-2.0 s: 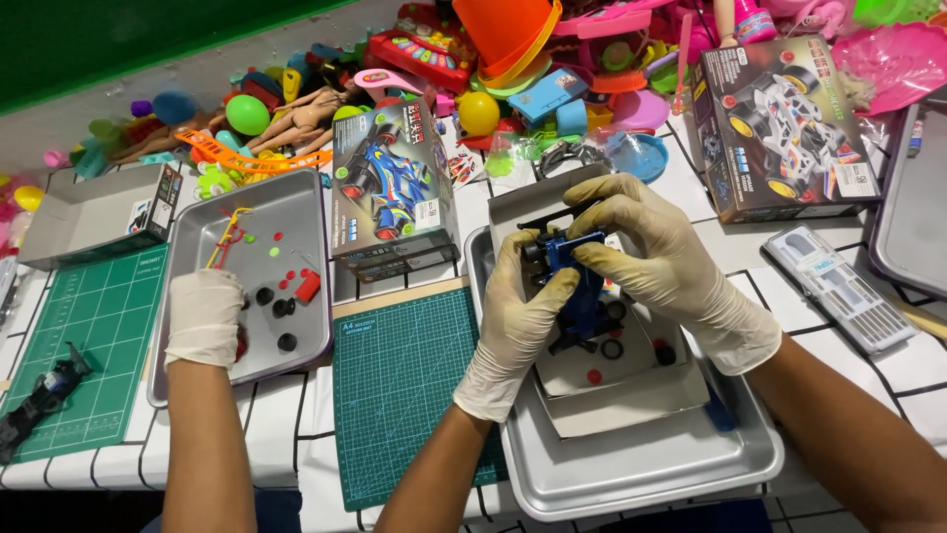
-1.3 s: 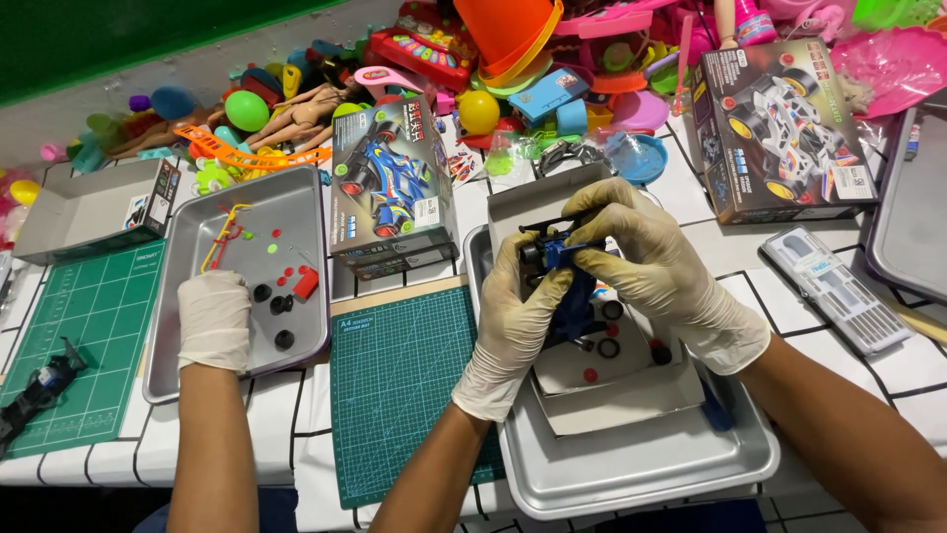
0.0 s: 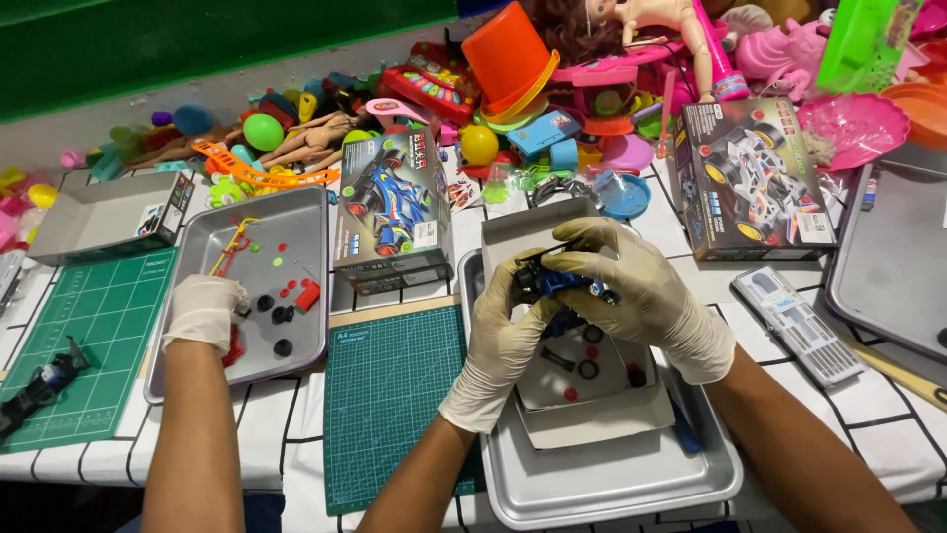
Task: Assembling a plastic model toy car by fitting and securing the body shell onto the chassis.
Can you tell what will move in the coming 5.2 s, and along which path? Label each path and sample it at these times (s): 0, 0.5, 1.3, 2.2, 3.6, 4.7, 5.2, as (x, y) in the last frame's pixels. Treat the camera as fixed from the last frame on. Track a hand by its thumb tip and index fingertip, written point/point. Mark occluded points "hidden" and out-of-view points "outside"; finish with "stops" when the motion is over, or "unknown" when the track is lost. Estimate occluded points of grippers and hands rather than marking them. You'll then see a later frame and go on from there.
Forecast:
right hand: (560, 283)/(551, 262) (559, 290)/(563, 252) (563, 284)/(561, 260) (560, 280)/(552, 264) (555, 283)/(559, 268) (554, 282)/(552, 257) (562, 282)/(564, 244)

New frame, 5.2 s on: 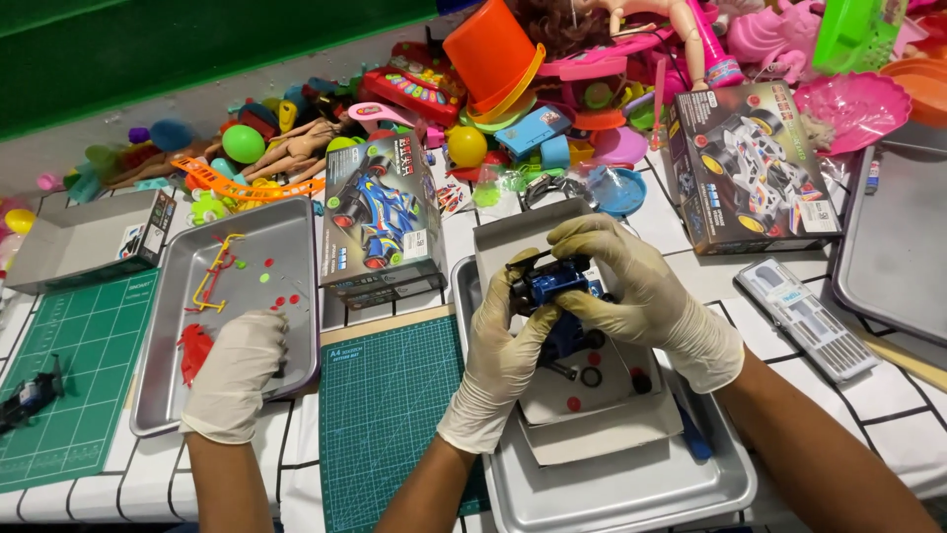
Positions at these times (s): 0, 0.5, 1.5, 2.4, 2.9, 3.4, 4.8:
left hand: (559, 302)/(537, 260) (561, 311)/(544, 266) (557, 312)/(540, 279) (564, 318)/(544, 278) (558, 319)/(537, 288) (562, 321)/(542, 289) (565, 310)/(531, 255)
right hand: (556, 291)/(556, 251) (557, 332)/(560, 242) (559, 326)/(559, 275) (567, 337)/(563, 269) (555, 338)/(561, 281) (563, 344)/(564, 288) (551, 307)/(555, 222)

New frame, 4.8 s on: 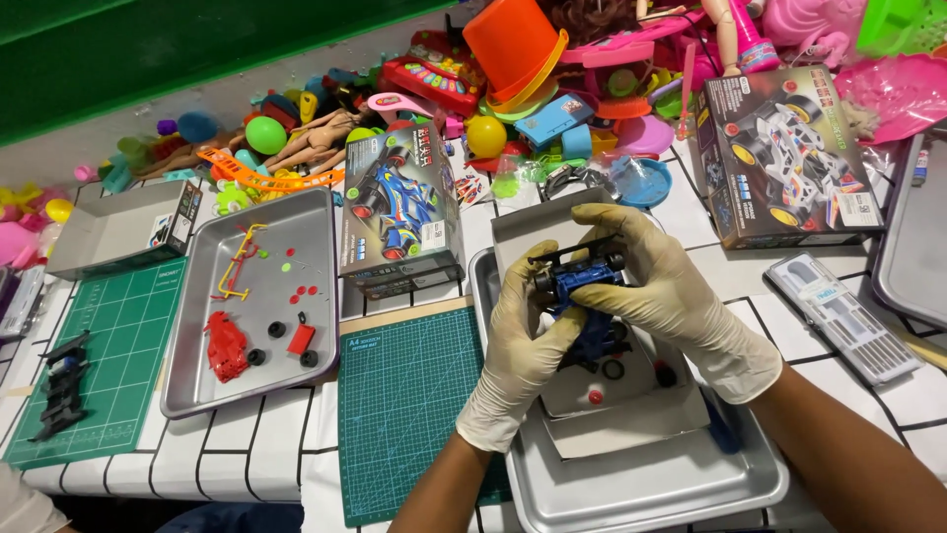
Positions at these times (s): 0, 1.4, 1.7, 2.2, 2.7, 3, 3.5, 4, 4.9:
left hand: (585, 304)/(551, 248) (548, 303)/(524, 237) (587, 320)/(563, 249) (597, 315)/(569, 274) (575, 307)/(547, 273) (520, 277)/(484, 254) (523, 269)/(489, 240) (535, 274)/(507, 239) (489, 268)/(470, 245)
right hand: (570, 302)/(577, 214) (609, 232)/(629, 167) (588, 270)/(599, 194) (584, 287)/(582, 217) (588, 250)/(582, 205) (580, 269)/(578, 246) (582, 255)/(575, 245) (581, 251)/(579, 247) (638, 326)/(642, 333)

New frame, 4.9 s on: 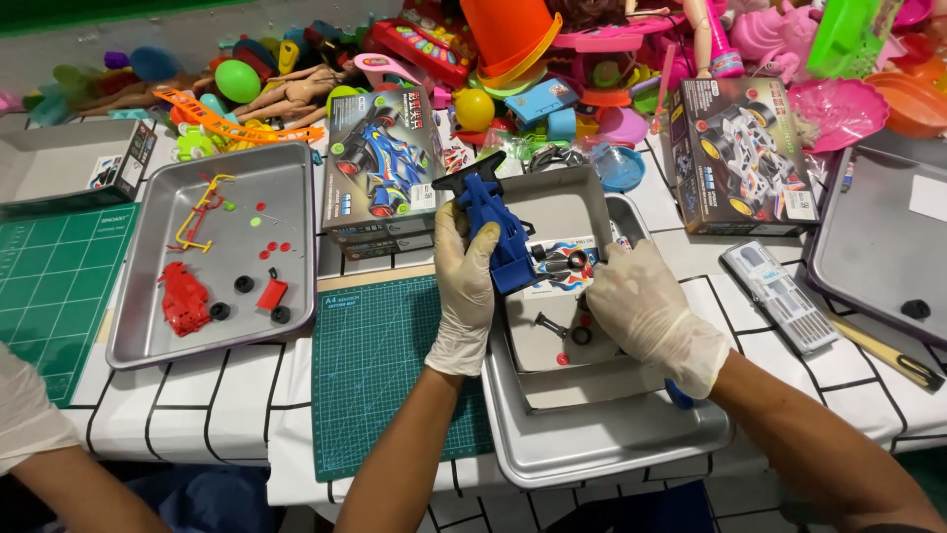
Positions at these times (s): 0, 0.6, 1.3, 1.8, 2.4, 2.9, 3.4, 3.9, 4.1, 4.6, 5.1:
thin metal axle rod: hidden (601, 242) (579, 206) (578, 206) (571, 205) stops
left hand: (493, 222)/(474, 199) (508, 231)/(497, 195) (522, 247)/(503, 199) (539, 254)/(510, 201) (544, 252)/(513, 195) stops
right hand: (616, 295)/(618, 302) (578, 227)/(585, 223) (595, 204)/(589, 205) (583, 199)/(579, 203) (573, 201)/(580, 198) (573, 204)/(579, 203) (572, 210)/(582, 212) (570, 208)/(576, 204) (574, 211)/(582, 212) (575, 206)/(583, 210) (578, 199)/(579, 210)

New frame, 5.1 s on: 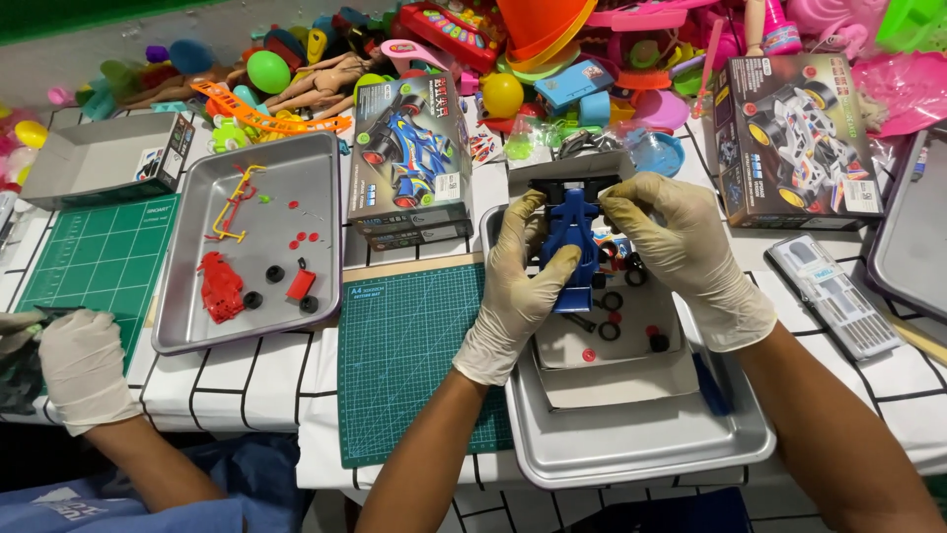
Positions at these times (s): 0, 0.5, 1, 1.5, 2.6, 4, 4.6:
right hand: (608, 193)/(608, 204) (604, 198)/(606, 209) (598, 207)/(602, 205) (602, 203)/(604, 201) (600, 203)/(601, 207) (595, 213)/(598, 208) (601, 214)/(604, 212)

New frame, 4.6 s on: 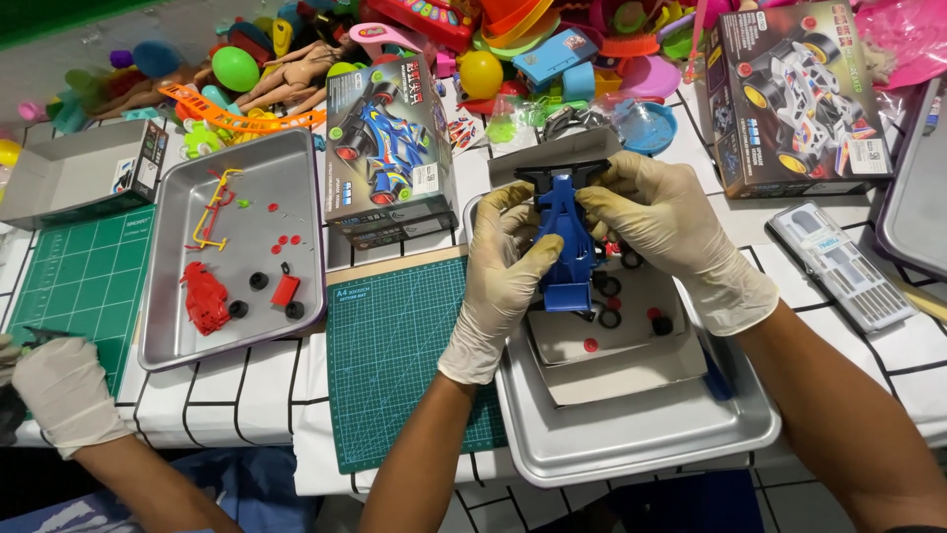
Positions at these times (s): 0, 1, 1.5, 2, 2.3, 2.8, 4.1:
left hand: (556, 234)/(525, 185) (546, 224)/(544, 208) (500, 213)/(497, 201) (497, 210)/(494, 200) (482, 197)/(478, 191) (486, 197)/(482, 188) (484, 222)/(478, 202)
right hand: (583, 198)/(586, 196) (572, 213)/(575, 206) (597, 244)/(602, 217) (602, 225)/(602, 203) (604, 245)/(603, 229) (612, 295)/(606, 275) (609, 214)/(604, 205)

